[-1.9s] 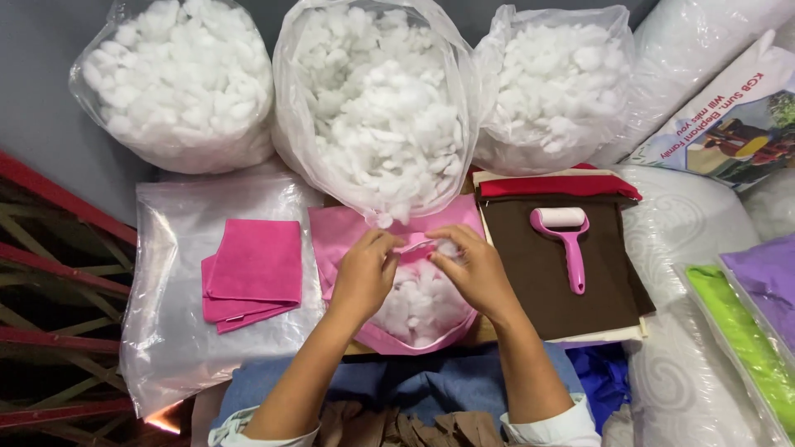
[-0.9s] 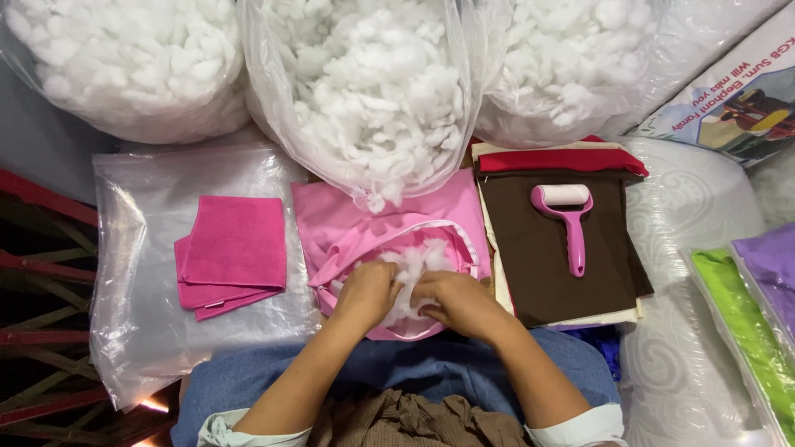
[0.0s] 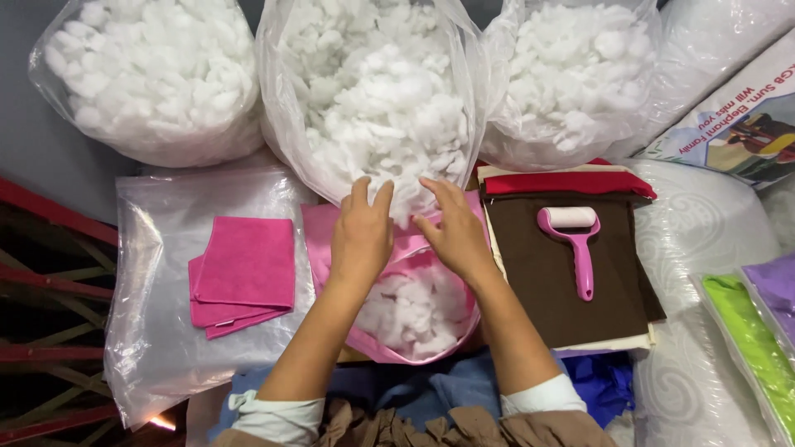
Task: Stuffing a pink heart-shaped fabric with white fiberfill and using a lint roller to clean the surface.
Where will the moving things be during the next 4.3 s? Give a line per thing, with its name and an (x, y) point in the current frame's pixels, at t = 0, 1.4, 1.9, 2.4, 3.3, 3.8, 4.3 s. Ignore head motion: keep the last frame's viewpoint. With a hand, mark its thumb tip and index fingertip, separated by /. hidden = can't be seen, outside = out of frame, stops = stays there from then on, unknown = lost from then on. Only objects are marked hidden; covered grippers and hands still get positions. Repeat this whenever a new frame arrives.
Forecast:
tuft of white fiberfill: hidden hidden hidden hidden hidden (413, 185) (434, 245)
left hand: (385, 223)/(386, 187) (404, 296)/(405, 302) (412, 308)/(420, 288) (386, 301)/(388, 307) (423, 336)/(417, 304) (404, 195)/(405, 196) (409, 270)/(410, 266)
right hand: (415, 220)/(420, 178) (434, 292)/(425, 286) (439, 312)/(422, 285) (430, 288)/(424, 273) (446, 307)/(436, 283) (418, 198)/(415, 188) (449, 259)/(440, 246)

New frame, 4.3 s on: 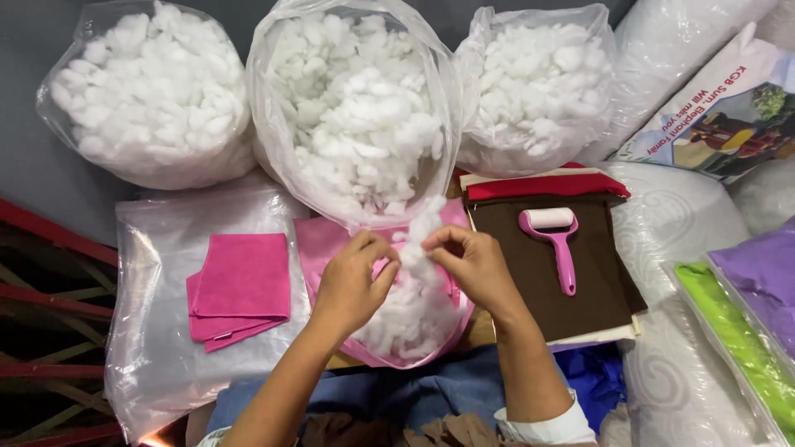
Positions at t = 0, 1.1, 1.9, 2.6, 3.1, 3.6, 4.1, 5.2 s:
tuft of white fiberfill: (416, 242) (407, 289) (412, 289) (411, 289) hidden hidden hidden hidden
left hand: (395, 267)/(395, 263) (387, 310)/(388, 286) (396, 302)/(394, 283) (388, 306)/(394, 290) (385, 306)/(387, 281) (396, 331)/(390, 289) (392, 257)/(383, 242) (382, 315)/(385, 285)
right hand: (431, 255)/(423, 243) (426, 310)/(414, 278) (438, 304)/(428, 287) (432, 320)/(412, 302) (425, 299)/(424, 287) (422, 322)/(415, 268) (421, 228)/(422, 207) (434, 300)/(427, 282)

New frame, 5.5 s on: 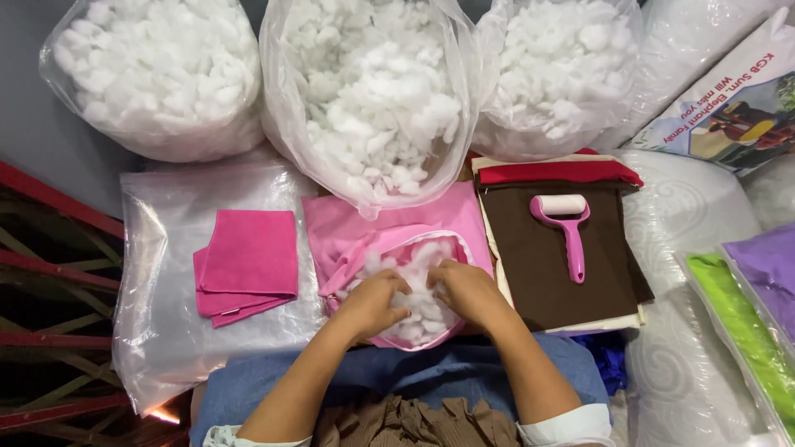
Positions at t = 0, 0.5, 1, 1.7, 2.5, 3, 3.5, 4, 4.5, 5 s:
left hand: (406, 312)/(408, 294) (376, 263)/(371, 251) (396, 266)/(407, 241) (393, 276)/(397, 270) (403, 326)/(406, 280) (341, 308)/(336, 297) (347, 283)/(345, 274) (396, 304)/(395, 271) (339, 261)/(340, 256) (332, 298)/(334, 301)
right hand: (439, 297)/(430, 288) (420, 294)/(404, 286) (454, 279)/(442, 237) (454, 287)/(445, 250) (427, 322)/(414, 270) (471, 276)/(469, 274) (483, 256)/(481, 242) (401, 296)/(402, 259) (486, 255)/(478, 242) (488, 275)/(488, 273)

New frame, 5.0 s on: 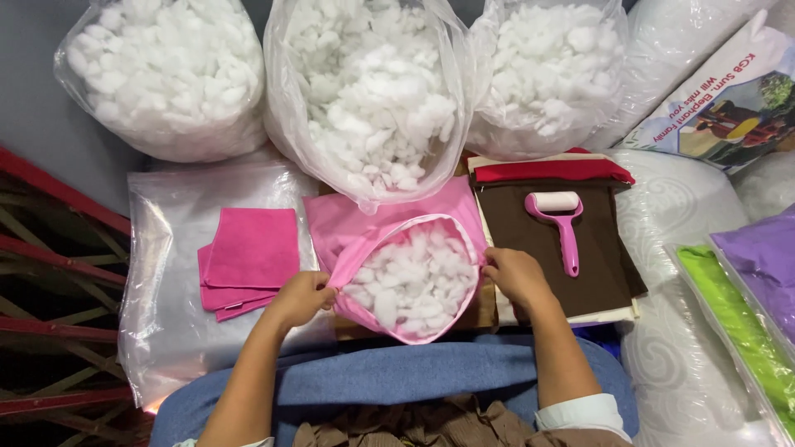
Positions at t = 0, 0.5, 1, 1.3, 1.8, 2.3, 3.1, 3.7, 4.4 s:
pink fabric cushion cover: (397, 258) (415, 237) (408, 258) (403, 259) (404, 260) (397, 256) (396, 256) (405, 270) (396, 248)
left hand: (333, 293)/(335, 296) (297, 268)/(310, 266) (372, 319)/(351, 271) (406, 303)/(407, 291) (402, 320)/(405, 290) (403, 302)/(397, 246) (423, 325)/(400, 280) (351, 279)/(356, 271) (354, 231)/(355, 201)
right hand: (485, 269)/(485, 268) (540, 246)/(534, 240) (519, 289)/(518, 292) (505, 299)/(505, 297) (418, 290)/(423, 261) (409, 249)/(416, 228) (450, 296)/(456, 274) (484, 242)/(493, 239) (452, 238)/(443, 210)

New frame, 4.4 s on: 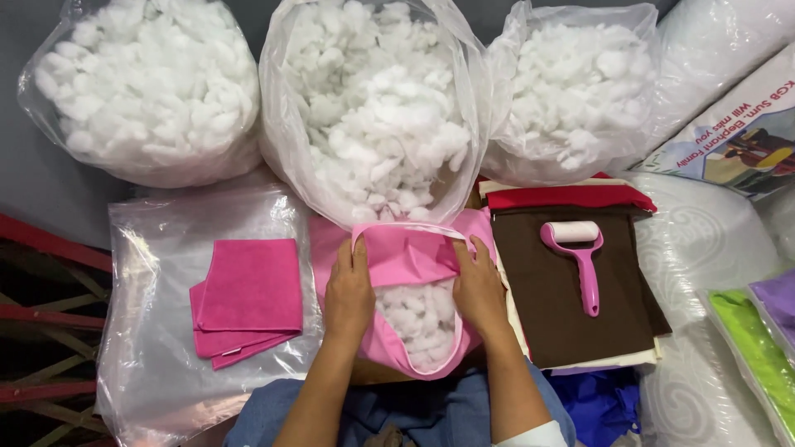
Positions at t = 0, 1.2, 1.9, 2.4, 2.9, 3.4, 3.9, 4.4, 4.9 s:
pink fabric cushion cover: (404, 288) (404, 300) (404, 300) (404, 300) (404, 300) (404, 300) (405, 297) (420, 278) (412, 298)
tuft of white fiberfill: hidden (429, 145) (410, 289) (417, 282) (410, 291) (416, 283) hidden hidden hidden
left hand: (358, 269)/(359, 236) (407, 137)/(411, 141) (389, 311)/(393, 276) (385, 287)/(391, 285) (390, 290)/(394, 284) (406, 299)/(404, 274) (363, 310)/(349, 296) (290, 263)/(297, 246) (316, 366)/(325, 352)
right hand: (465, 275)/(455, 244) (431, 149)/(431, 144) (441, 310)/(429, 269) (457, 291)/(455, 277) (436, 298)/(426, 287) (449, 306)/(430, 278) (460, 307)/(470, 286) (554, 254)/(545, 247) (521, 319)/(511, 313)

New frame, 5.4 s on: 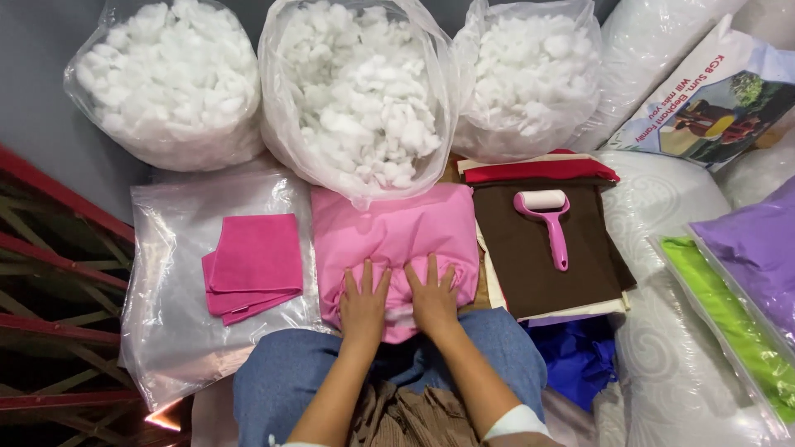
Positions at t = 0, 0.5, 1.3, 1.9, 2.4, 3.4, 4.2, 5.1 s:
pink fabric cushion cover: (395, 258) (394, 253) (392, 259) (393, 258) (410, 233) (401, 251) (391, 256) (388, 261)
left hand: (377, 300)/(387, 273) (397, 263)/(391, 240) (394, 243)/(386, 226) (425, 324)/(416, 293) (319, 260)/(307, 249) (316, 314)/(327, 307) (399, 267)/(389, 248) (397, 240)/(385, 225)
right hand: (422, 304)/(408, 266) (405, 262)/(409, 236) (406, 229)/(415, 210) (457, 304)/(452, 293) (525, 260)/(515, 235) (511, 283)/(486, 277) (413, 258)/(422, 237) (410, 230)/(414, 211)

